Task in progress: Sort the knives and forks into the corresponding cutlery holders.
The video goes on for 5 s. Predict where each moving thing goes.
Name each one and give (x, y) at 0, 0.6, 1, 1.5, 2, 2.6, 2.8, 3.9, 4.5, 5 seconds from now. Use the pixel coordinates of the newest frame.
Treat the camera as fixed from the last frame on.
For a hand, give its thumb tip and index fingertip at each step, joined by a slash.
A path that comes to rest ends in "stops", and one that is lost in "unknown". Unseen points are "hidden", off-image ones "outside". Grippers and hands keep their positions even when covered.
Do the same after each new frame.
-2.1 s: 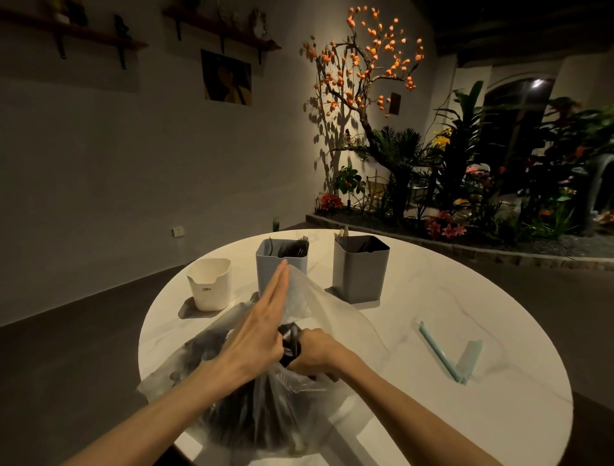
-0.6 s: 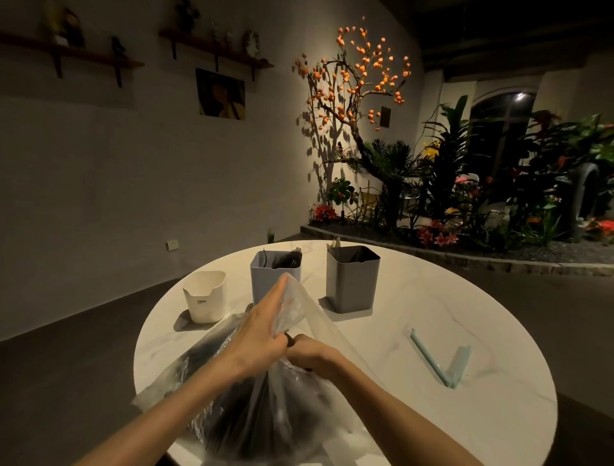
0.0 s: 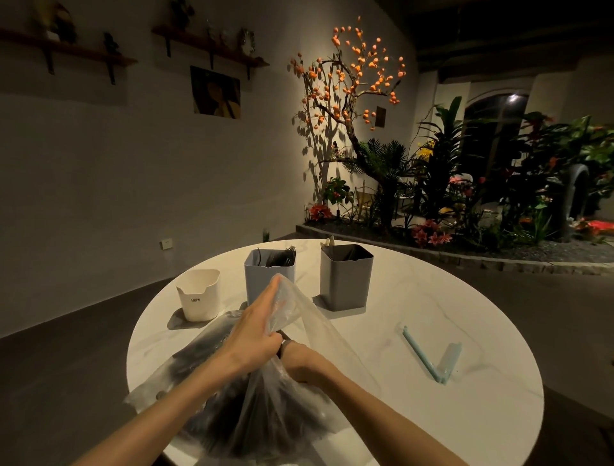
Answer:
clear plastic bag of cutlery: (251, 399) (249, 397) (254, 391) (271, 351) stops
bunch of dark cutlery, mostly forks: (283, 346) (305, 349) (370, 298) (378, 301) (346, 318) (330, 277) (323, 276) (321, 293) (324, 308) (337, 312)
left hand: (280, 333)/(279, 275) (265, 332)/(268, 275) (276, 317)/(284, 290) (305, 238)/(320, 259) (346, 342)/(359, 337) (349, 285)/(354, 294) (341, 281)/(347, 290) (337, 284)/(342, 302) (341, 303)/(350, 309) (355, 315)/(352, 329)
right hand: (283, 369)/(284, 356) (287, 354)/(291, 356) (364, 305)/(368, 313) (372, 307)/(375, 314) (344, 325)/(350, 320) (363, 250)/(363, 256) (369, 256)/(355, 271) (337, 328)/(345, 335) (372, 287)/(364, 301) (361, 290)/(365, 306)

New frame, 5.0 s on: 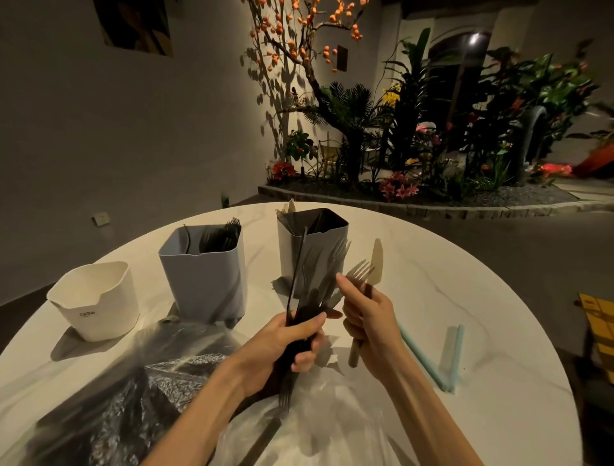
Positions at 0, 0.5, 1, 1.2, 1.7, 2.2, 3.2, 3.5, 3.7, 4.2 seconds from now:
bunch of dark cutlery, mostly forks: (302, 317) (294, 320) (289, 312) (291, 316) (295, 319) (268, 305) (301, 319) (296, 318) (304, 333) (311, 334)
small bunch of dark knives: (366, 300) (373, 303) (382, 298) (369, 300) (381, 300) (390, 306) (356, 309) (367, 307) (361, 305) (377, 292)
left hand: (330, 320)/(326, 338) (319, 316)/(329, 305) (310, 304)/(321, 303) (313, 308)/(324, 315) (321, 316)/(336, 323) (280, 281)/(301, 275) (319, 311)/(330, 325) (318, 310)/(332, 314) (329, 321)/(346, 331) (340, 331)/(339, 339)
right hand: (335, 278)/(343, 300) (344, 280)/(340, 279) (363, 273)/(351, 287) (348, 276)/(338, 296) (352, 273)/(349, 289) (375, 275)/(361, 281) (327, 282)/(322, 298) (338, 278)/(328, 297) (331, 286)/(326, 296) (341, 275)/(353, 258)

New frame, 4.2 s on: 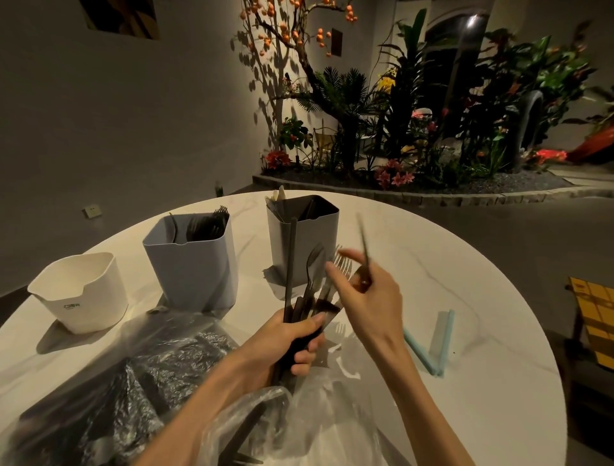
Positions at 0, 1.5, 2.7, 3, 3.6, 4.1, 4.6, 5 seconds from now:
bunch of dark cutlery, mostly forks: (299, 322) (277, 307) (250, 259) (231, 219) (242, 252) (311, 300) (292, 259) (265, 254)
small bunch of dark knives: (366, 279) (390, 283) (325, 303) (330, 302) (407, 281) (386, 280) (349, 296) (346, 301)
left hand: (329, 318)/(328, 327) (295, 286)/(304, 292) (261, 249)/(271, 240) (243, 202)/(248, 195) (257, 240)/(265, 234) (325, 284)/(342, 292) (316, 248)/(315, 265) (275, 239)/(284, 231)
right hand: (329, 262)/(342, 245) (353, 263)/(341, 272) (296, 279)/(283, 305) (280, 307)/(290, 318) (365, 256)/(360, 269) (346, 257)/(344, 265) (309, 280)/(304, 288) (297, 311)/(298, 316)

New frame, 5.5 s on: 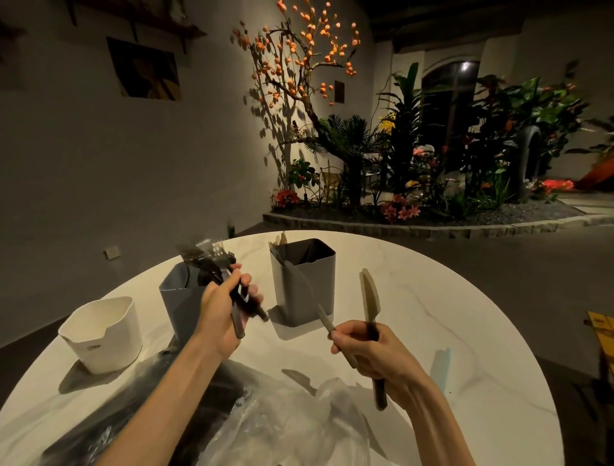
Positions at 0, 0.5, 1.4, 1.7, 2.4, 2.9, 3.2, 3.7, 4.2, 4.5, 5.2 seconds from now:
bunch of dark cutlery, mostly forks: (227, 286) (285, 309) (285, 304) (286, 319) (257, 274) (247, 273) (241, 268) (231, 298) (220, 275) (224, 269) (227, 277)
small bunch of dark knives: (373, 336) (361, 324) (356, 304) (345, 324) (315, 206) (293, 248) (293, 248) (301, 249) (308, 251) (312, 251) (301, 248)
left hand: (241, 268)/(247, 265) (298, 298)/(311, 309) (317, 305)/(298, 330) (312, 312)/(312, 333) (280, 255)/(278, 284) (278, 275)/(259, 287) (274, 274)/(247, 277) (254, 344)/(204, 327) (254, 276)/(235, 284) (257, 270)/(239, 281) (259, 279)/(238, 290)
right hand: (330, 335)/(328, 344) (338, 299)/(342, 341) (331, 278)/(338, 317) (312, 302)/(323, 332) (298, 179)/(303, 212) (274, 208)/(278, 217) (251, 195)/(257, 192) (165, 248)/(196, 229) (250, 189)/(250, 196) (321, 247)/(319, 240) (298, 245)/(307, 236)

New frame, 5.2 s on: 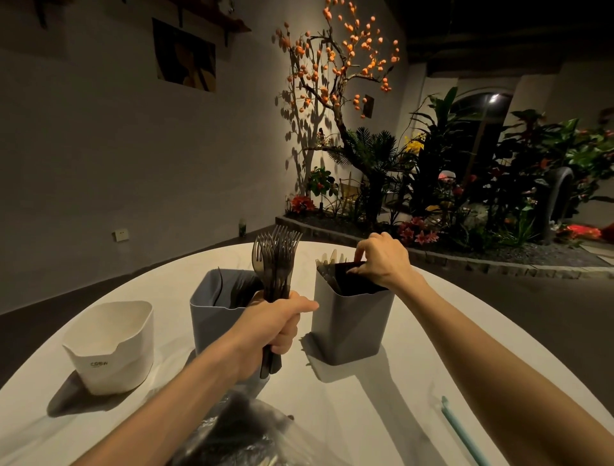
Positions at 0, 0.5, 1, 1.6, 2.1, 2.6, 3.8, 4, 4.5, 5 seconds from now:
clear plastic bag of cutlery: (235, 437) (235, 437) (235, 437) (235, 437) (235, 437) (235, 437) outside outside outside outside
bunch of dark cutlery, mostly forks: (273, 300) (268, 302) (264, 303) (258, 288) (242, 260) (250, 288) stops
small bunch of dark knives: (350, 272) (343, 276) (341, 262) (327, 266) stops
left hand: (315, 310)/(293, 324) (309, 310)/(285, 327) (305, 311)/(282, 328) (284, 298)/(279, 307) (217, 267)/(221, 253) (200, 279)/(214, 264) outside outside/(201, 448) outside/(197, 461) outside/(193, 430)
right hand: (346, 268)/(357, 258) (339, 275)/(336, 269) (341, 256)/(344, 256) (223, 218)/(230, 223) (238, 183)/(250, 210) (240, 209)/(245, 223) outside outside outside/(196, 457) outside

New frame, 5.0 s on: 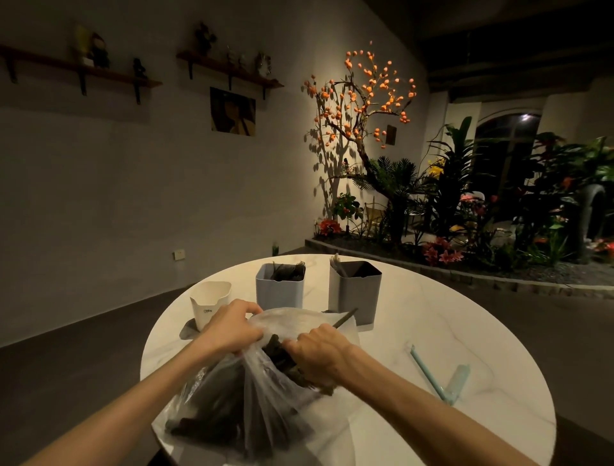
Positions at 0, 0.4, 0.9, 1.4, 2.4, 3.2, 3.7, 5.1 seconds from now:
clear plastic bag of cutlery: (254, 399) (262, 392) (264, 393) (277, 379) stops
bunch of mixed dark forks and knives: (302, 351) (350, 322) (397, 301) (403, 290) (364, 312) (369, 302) (411, 281) (371, 330)
small bunch of dark knives and a fork: hidden hidden hidden hidden (320, 290) (330, 337) (326, 310) (341, 316)
left hand: (257, 332)/(267, 318) (263, 328)/(266, 321) (307, 333)/(315, 332) (362, 319)/(370, 313) (324, 275)/(334, 302) (347, 332)/(354, 352) (337, 316)/(343, 320) (361, 325)/(353, 336)
right hand: (292, 356)/(291, 343) (349, 327)/(344, 328) (389, 309)/(384, 315) (392, 294)/(387, 302) (353, 315)/(347, 321) (366, 310)/(358, 311) (401, 264)/(392, 268) (361, 303)/(349, 314)

